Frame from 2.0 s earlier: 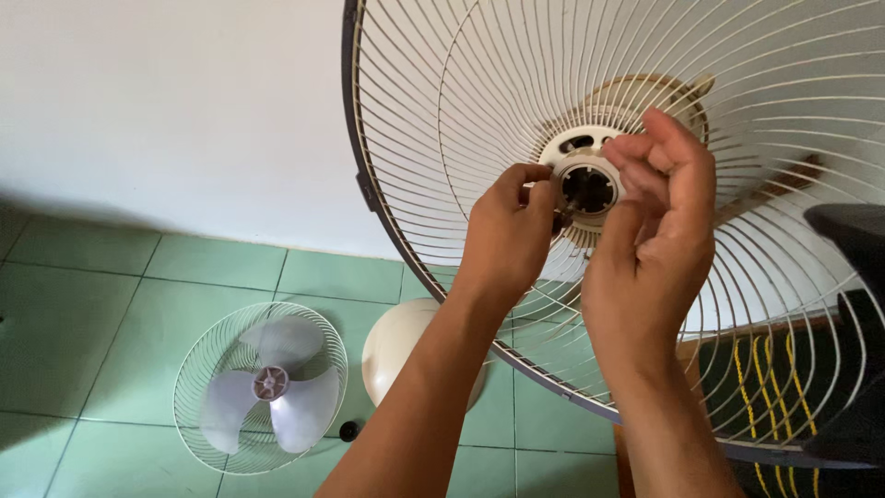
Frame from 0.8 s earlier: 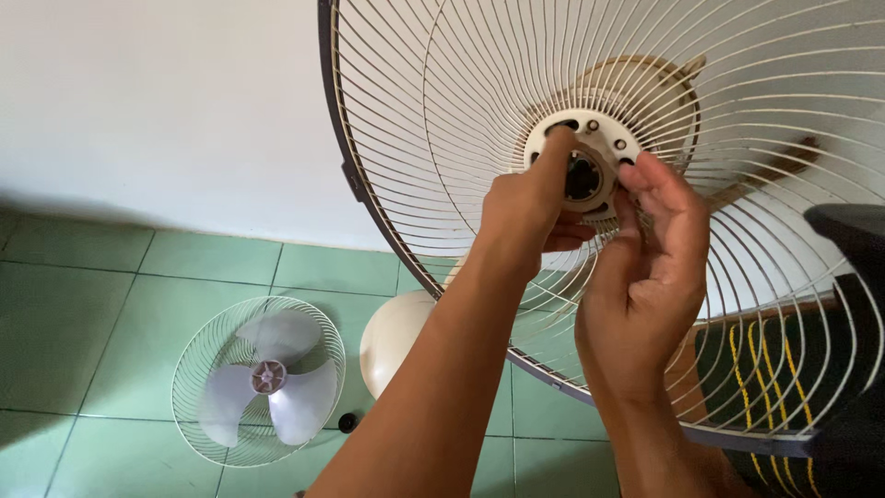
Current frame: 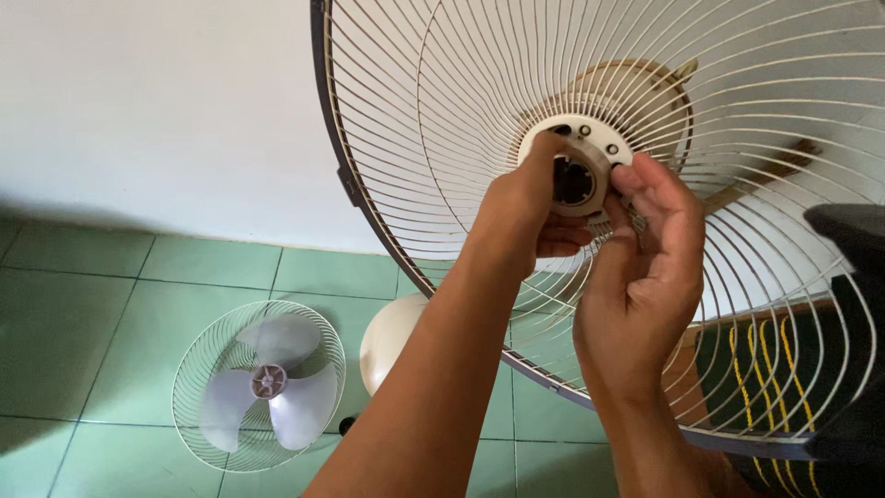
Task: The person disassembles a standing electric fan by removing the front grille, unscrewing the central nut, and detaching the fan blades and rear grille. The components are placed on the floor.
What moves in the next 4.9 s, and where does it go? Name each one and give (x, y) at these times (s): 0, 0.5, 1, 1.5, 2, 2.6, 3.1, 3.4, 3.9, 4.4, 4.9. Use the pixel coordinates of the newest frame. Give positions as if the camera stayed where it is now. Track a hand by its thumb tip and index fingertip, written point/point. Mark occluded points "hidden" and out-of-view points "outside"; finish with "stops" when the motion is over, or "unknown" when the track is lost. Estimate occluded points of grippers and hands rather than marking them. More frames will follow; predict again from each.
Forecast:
white plastic ring nut: (575, 178) (579, 181) (569, 179) (574, 175) (570, 164) (569, 163) (567, 177) (541, 191) (537, 215) (472, 272) (327, 392)
left hand: (553, 136)/(580, 191) (588, 142)/(567, 199) (536, 139)/(578, 191) (554, 136)/(559, 208) (599, 148)/(545, 181) (587, 143)/(543, 182) (528, 134)/(572, 194) (503, 163)/(547, 203) (497, 157)/(557, 196) (428, 223)/(511, 230) (312, 349)/(368, 340)
right hand: (622, 233)/(638, 165) (617, 239)/(636, 169) (618, 247)/(632, 176) (616, 243)/(633, 173) (615, 241)/(632, 171) (617, 241)/(635, 169) (617, 245)/(638, 175) (617, 257)/(637, 186) (595, 265)/(590, 205) (563, 310)/(553, 271) (347, 490)/(323, 431)

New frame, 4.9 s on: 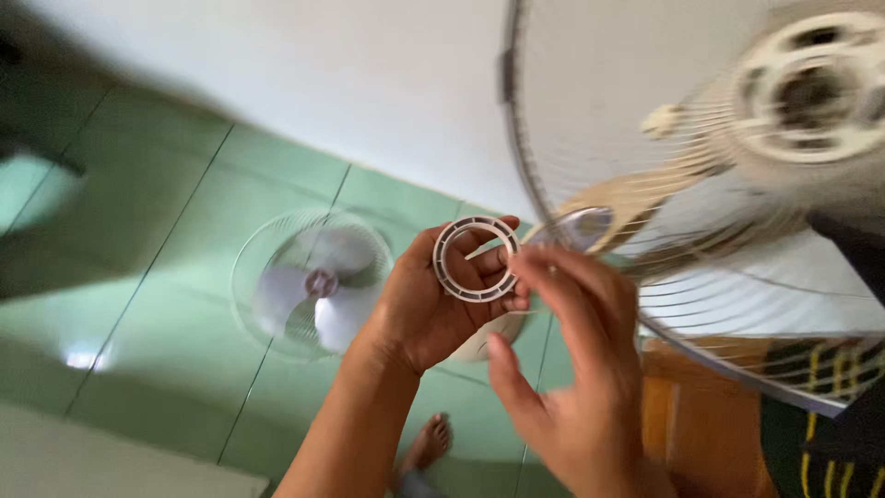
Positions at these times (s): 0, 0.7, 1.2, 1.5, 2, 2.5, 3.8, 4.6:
white plastic ring nut: (477, 259) (392, 326) (416, 352) (421, 348) (417, 345) (397, 362) stops
rear wire grille with gray rim: (809, 94) (809, 94) (809, 94) (809, 94) (809, 94) (809, 94) (809, 94) (765, 139)
left hand: (455, 223)/(514, 226) (340, 370)/(360, 365) (355, 408)/(368, 407) (361, 387)/(372, 387) (367, 375)/(376, 373) (372, 347)/(382, 346) (695, 163)/(678, 138) (748, 179)/(739, 111)
right hand: (504, 337)/(528, 261) (388, 346)/(388, 303) (411, 362)/(417, 336) (415, 357)/(423, 335) (413, 356)/(423, 331) (415, 343)/(417, 321) (781, 212)/(791, 184) (737, 213)/(798, 177)

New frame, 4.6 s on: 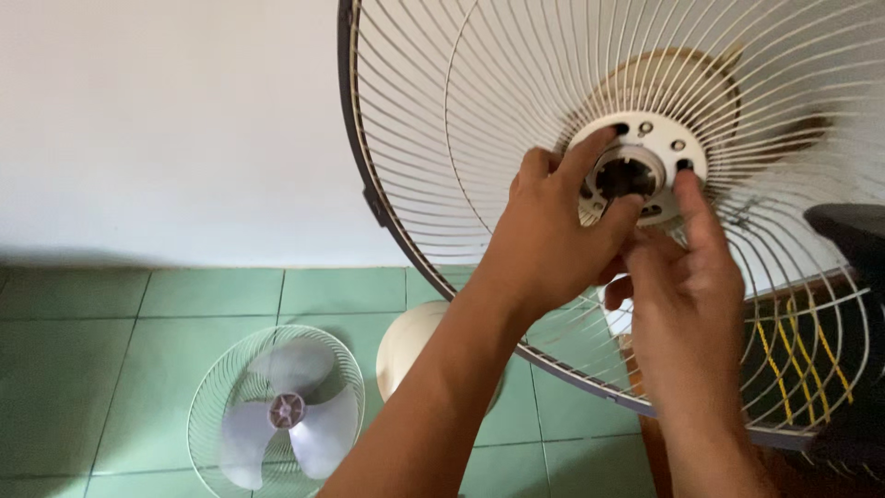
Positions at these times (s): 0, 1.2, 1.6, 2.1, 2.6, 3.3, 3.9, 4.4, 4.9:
rear wire grille with gray rim: (633, 172) (632, 170) (637, 170) (644, 177) (634, 185) (603, 177) (498, 169) (407, 196) (319, 256)
left hand: (637, 207)/(604, 134) (684, 224)/(606, 125) (611, 260)/(602, 128) (596, 262)/(613, 135) (606, 275)/(607, 150) (587, 272)/(576, 152) (526, 228)/(462, 147) (407, 197)/(364, 161) (256, 195)/(303, 154)
right hand: (641, 243)/(687, 182) (618, 246)/(678, 166) (616, 232)/(680, 164) (606, 231)/(688, 167) (623, 232)/(676, 179) (595, 254)/(646, 182) (502, 246)/(529, 168) (396, 249)/(403, 193) (374, 300)/(385, 221)

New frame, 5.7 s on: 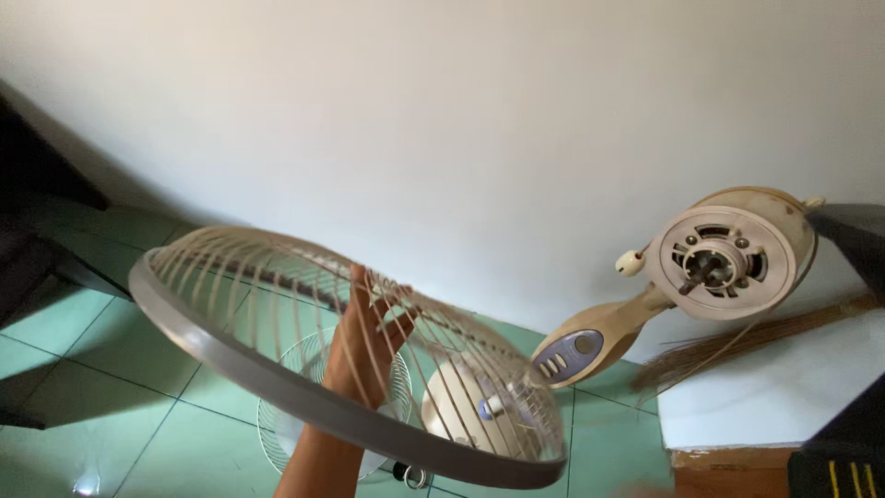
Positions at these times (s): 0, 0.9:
rear wire grille with gray rim: (366, 346) (385, 423)
left hand: (356, 272)/(375, 282) (354, 414)/(332, 388)
right hand: (555, 409)/(581, 361) (517, 496)/(517, 462)

